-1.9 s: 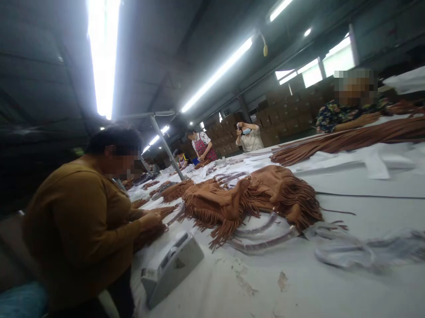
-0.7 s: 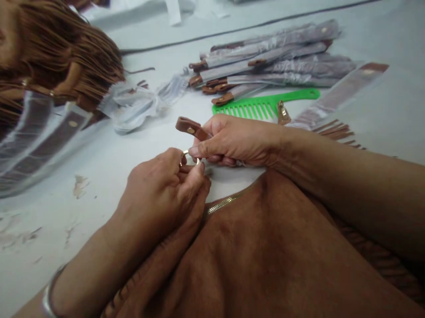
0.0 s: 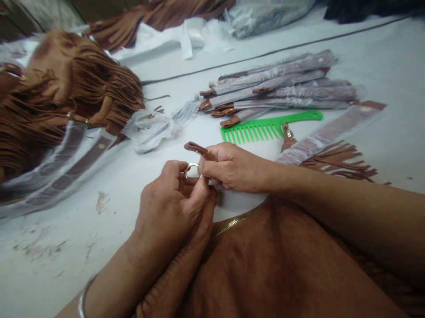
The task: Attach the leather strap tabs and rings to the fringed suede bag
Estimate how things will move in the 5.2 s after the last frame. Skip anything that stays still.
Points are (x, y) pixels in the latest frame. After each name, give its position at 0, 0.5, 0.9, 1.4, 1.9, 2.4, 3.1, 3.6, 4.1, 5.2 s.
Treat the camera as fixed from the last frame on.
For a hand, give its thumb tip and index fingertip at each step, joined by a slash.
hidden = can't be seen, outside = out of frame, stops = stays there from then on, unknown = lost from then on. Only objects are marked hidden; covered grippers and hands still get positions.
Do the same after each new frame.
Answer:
brown fringed suede bag: (272, 265) (278, 267) (275, 257) (280, 256) (281, 272) (279, 274) (280, 276) (282, 284) (278, 287) outside
leather strap in plastic sleeve: (292, 156) (295, 148) (295, 143) (297, 123) (318, 118) (337, 115) (346, 111) (343, 115) (338, 119) (358, 139)
left hand: (202, 179)/(190, 170) (207, 187)/(200, 191) (205, 188)/(198, 192) (207, 189)/(199, 192) (213, 195)/(201, 190) (216, 197)/(204, 192) (220, 202)/(211, 196) (222, 205)/(214, 193) (222, 204)/(212, 194) (211, 212)/(188, 197)
right hand: (201, 170)/(208, 179) (204, 174)/(214, 177) (197, 172)/(211, 176) (211, 171)/(220, 180) (217, 171)/(230, 177) (219, 177)/(231, 181) (224, 176)/(243, 179) (227, 175)/(242, 180) (231, 191)/(245, 198) (198, 198)/(220, 198)

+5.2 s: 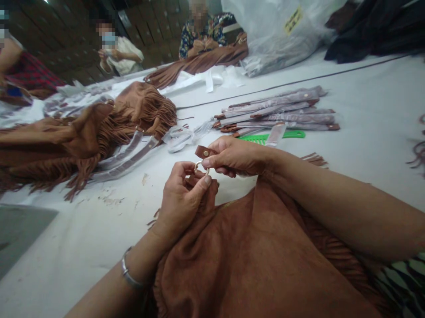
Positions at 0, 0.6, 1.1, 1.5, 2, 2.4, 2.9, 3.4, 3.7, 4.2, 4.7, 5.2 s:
brown fringed suede bag: (249, 256) (239, 237) (244, 244) (245, 254) (248, 258) (247, 257) (249, 256) (246, 253) (245, 258) (198, 293) outside outside
leather strap in plastic sleeve: (272, 141) (247, 143) (250, 139) (257, 138) (258, 135) (258, 135) (256, 137) (256, 138) (255, 138) (160, 144) (199, 179) (207, 197)
left hand: (208, 175)/(198, 169) (209, 182)/(206, 177) (209, 184)/(205, 185) (211, 187)/(207, 187) (214, 188)/(209, 188) (213, 188)/(210, 190) (211, 186)/(212, 188) (206, 179)/(210, 188) (202, 174)/(207, 181) (156, 156)/(173, 163) (181, 179)/(208, 197) (184, 199)/(222, 224)
right hand: (203, 166)/(213, 167) (203, 169)/(214, 171) (206, 163)/(208, 166) (210, 174)/(214, 178) (216, 178)/(219, 180) (222, 179)/(227, 181) (222, 179)/(227, 181) (216, 178)/(222, 183) (212, 177)/(213, 179) (153, 159)/(160, 162) (183, 192)/(190, 188) (190, 215)/(196, 209)

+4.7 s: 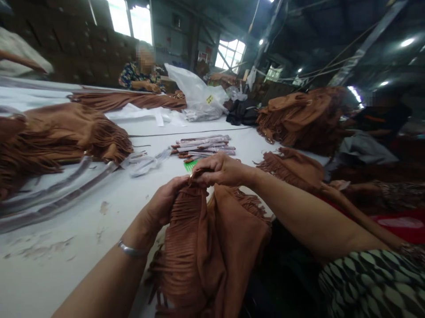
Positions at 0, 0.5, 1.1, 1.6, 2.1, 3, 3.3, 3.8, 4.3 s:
brown fringed suede bag: (209, 243) (216, 256) (222, 244) (225, 241) (226, 246) (225, 255) (225, 245) (231, 235) (229, 228)
leather strap in plastic sleeve: (201, 172) (212, 185) (225, 183) (229, 177) (227, 189) (229, 193) (233, 183) (241, 179) (229, 173)
left hand: (191, 174)/(203, 182) (198, 181)/(214, 188) (211, 192)/(222, 201) (214, 192)/(219, 205) (219, 195)/(215, 205) (223, 203)/(218, 212) (213, 194)/(222, 203) (214, 193)/(225, 207) (206, 187)/(218, 201)
right hand: (196, 179)/(194, 179) (203, 185)/(201, 186) (217, 193)/(211, 192) (228, 183)/(220, 182) (226, 198)/(219, 191) (227, 192)/(225, 197) (231, 195)/(222, 191) (230, 183)/(228, 188) (219, 182)/(226, 181)

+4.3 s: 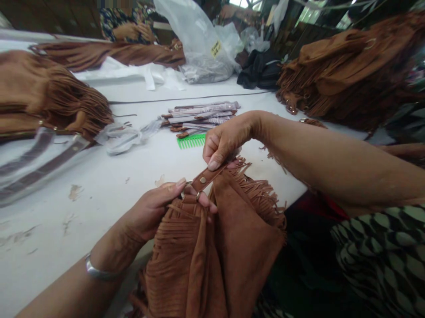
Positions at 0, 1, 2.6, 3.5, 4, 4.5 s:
brown fringed suede bag: (216, 247) (227, 240) (186, 214) (204, 211) (206, 230) (189, 204)
leather strap in plastic sleeve: (211, 173) (209, 158) (177, 133) (203, 130) (203, 130) (178, 141)
left hand: (189, 180)/(206, 201) (192, 185)/(185, 180) (170, 141)/(159, 143) (217, 151)/(214, 162) (227, 140)/(219, 153) (211, 160)/(208, 172)
right hand: (212, 171)/(224, 168) (171, 158)/(191, 167) (198, 157)/(210, 163) (214, 153)/(209, 162) (223, 170)/(221, 184) (218, 126)/(214, 127)

